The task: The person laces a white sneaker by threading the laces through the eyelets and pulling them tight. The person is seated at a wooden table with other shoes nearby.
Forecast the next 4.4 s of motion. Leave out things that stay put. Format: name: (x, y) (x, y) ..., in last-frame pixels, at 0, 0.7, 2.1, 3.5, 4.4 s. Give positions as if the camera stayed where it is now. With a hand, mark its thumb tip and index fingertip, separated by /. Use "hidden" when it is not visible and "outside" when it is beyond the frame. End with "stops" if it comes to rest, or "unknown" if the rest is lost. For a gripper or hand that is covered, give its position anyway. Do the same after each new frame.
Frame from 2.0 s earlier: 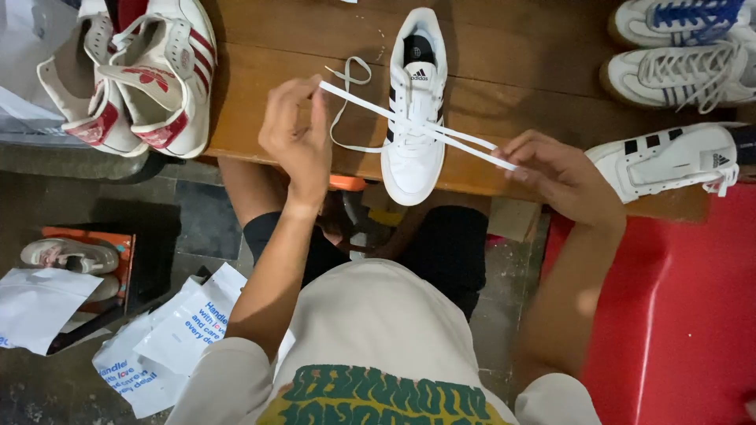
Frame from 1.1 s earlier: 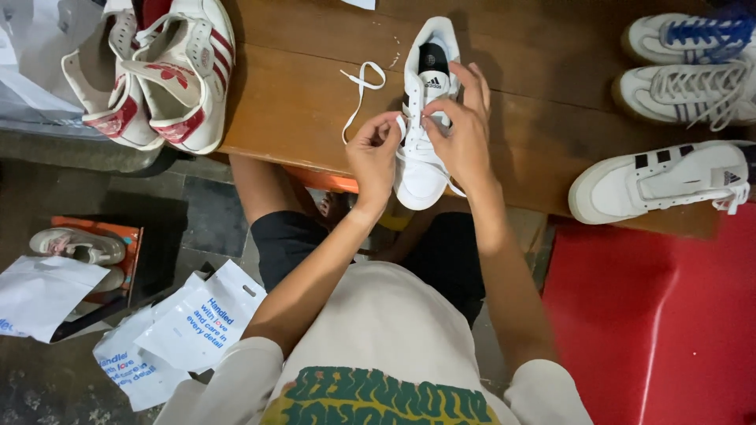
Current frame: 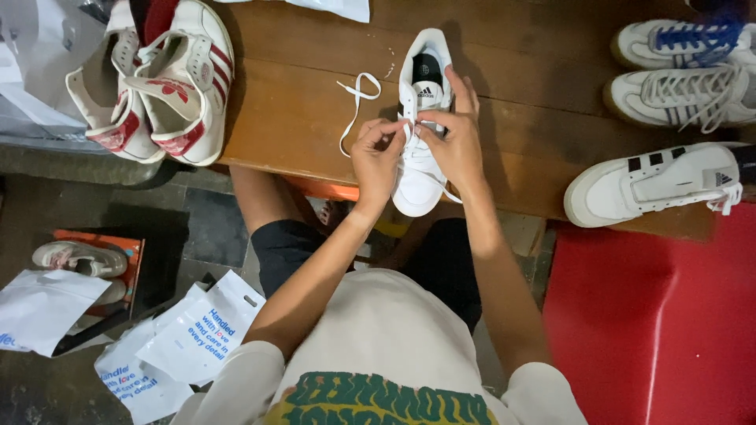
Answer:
white shoelace: (411, 144) (413, 139) (429, 133) (430, 129) (429, 139)
left hand: (403, 131)/(405, 121) (411, 129)/(418, 120) (406, 125)/(417, 125) (439, 101)/(442, 92) (440, 103)/(442, 99)
right hand: (417, 126)/(414, 117) (422, 127)/(421, 122) (713, 160)/(721, 154) (504, 120)/(504, 124) (462, 144)/(459, 141)

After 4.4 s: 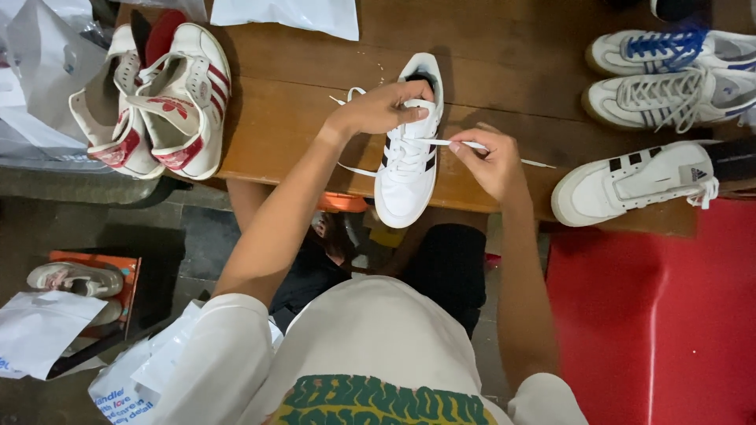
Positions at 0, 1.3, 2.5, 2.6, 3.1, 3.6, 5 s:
white shoelace: (419, 144) (414, 146) (417, 140) (414, 142) (381, 128) (384, 130) (415, 180)
left hand: (427, 109)/(430, 107) (425, 110)/(428, 108) (430, 103)/(436, 81) (445, 116)/(443, 52) (314, 33)/(332, 33) (298, 64)/(316, 105) (411, 185)/(418, 190)
right hand: (451, 148)/(447, 145) (444, 130)/(441, 134) (537, 68)/(540, 78) (500, 37)/(502, 39) (410, 129)/(397, 119) (408, 154)/(401, 155) (704, 179)/(690, 214)

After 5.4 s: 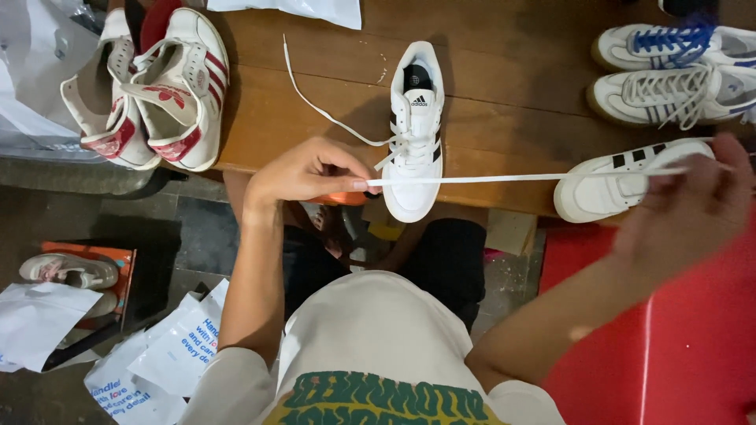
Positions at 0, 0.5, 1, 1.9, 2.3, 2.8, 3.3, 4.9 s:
white shoelace: (413, 172) (408, 150) (402, 149) (423, 148) (427, 145) (429, 141) (405, 139) hidden
left hand: (367, 189)/(377, 189) (356, 176)/(368, 165) (299, 171)/(304, 187) (414, 134)/(420, 124) (425, 137)/(427, 133) (425, 133)/(417, 133) (383, 122)/(377, 125) unknown
right hand: (703, 157)/(719, 140) (471, 147)/(478, 129) (470, 136)/(465, 121) (440, 133)/(447, 130) (441, 133)/(443, 130) (433, 140)/(438, 131) (436, 135)/(432, 129) (438, 138)/(429, 125)

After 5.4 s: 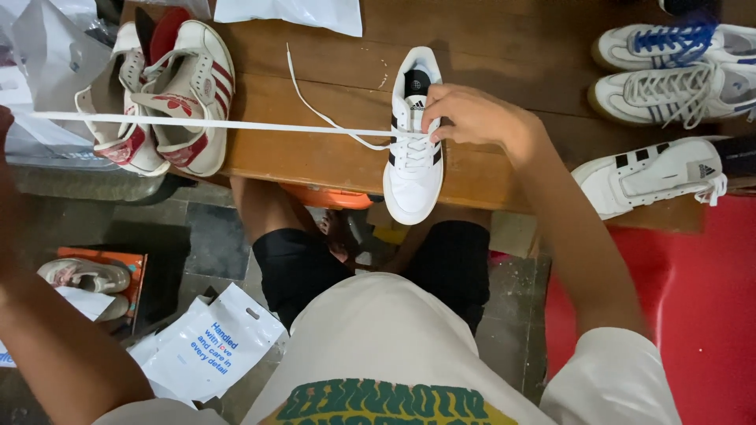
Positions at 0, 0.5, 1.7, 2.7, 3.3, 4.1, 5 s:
white shoelace: hidden (384, 134) hidden (411, 145) stops

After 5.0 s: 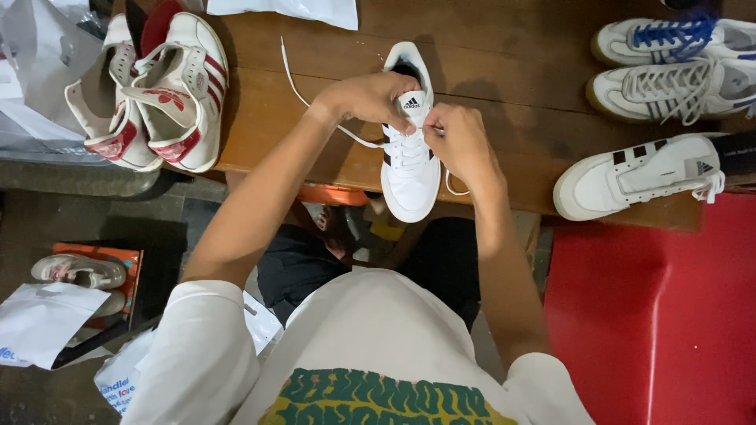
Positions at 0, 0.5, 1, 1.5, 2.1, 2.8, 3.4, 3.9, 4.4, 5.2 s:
white shoelace: (408, 146) (406, 145) (403, 146) (402, 143) (405, 143) (412, 139) (409, 133) (407, 133) (399, 131) (381, 125)
left hand: (408, 133)/(407, 111) (402, 131)/(414, 109) (400, 129)/(412, 107) (398, 127)/(415, 99) (403, 127)/(399, 128) (385, 123)/(389, 128) (340, 126)/(344, 128) (321, 130)/(323, 129) (241, 95)/(252, 98) (14, 50)/(22, 35)
right hand: (429, 127)/(423, 133) (423, 131)/(417, 130) (419, 134)/(413, 133) (414, 134)/(414, 130) (413, 133)/(411, 129) (440, 130)/(431, 124) (494, 118)/(491, 120) (499, 113)/(503, 130) (462, 126)/(472, 133) (412, 120)/(413, 107)

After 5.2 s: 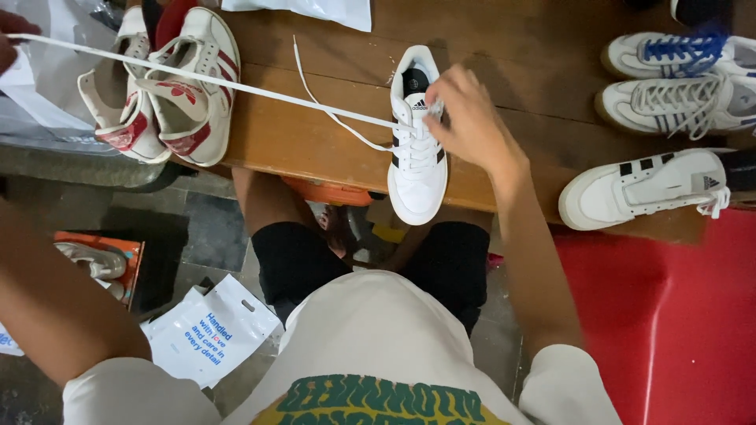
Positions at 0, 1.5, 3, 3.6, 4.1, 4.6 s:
white shoelace: (390, 126) (393, 123) (401, 136) (406, 132) (408, 137) (417, 141)
left hand: (31, 34)/(40, 19) (78, 15)/(81, 9) (348, 109)/(356, 106) (405, 132)/(398, 101) (381, 147)/(383, 135) (372, 131)/(381, 118)
right hand: (425, 122)/(426, 110) (421, 161)/(420, 155) (431, 94)/(428, 88) (415, 97)/(421, 92) (445, 110)/(451, 107) (487, 157)/(488, 153)

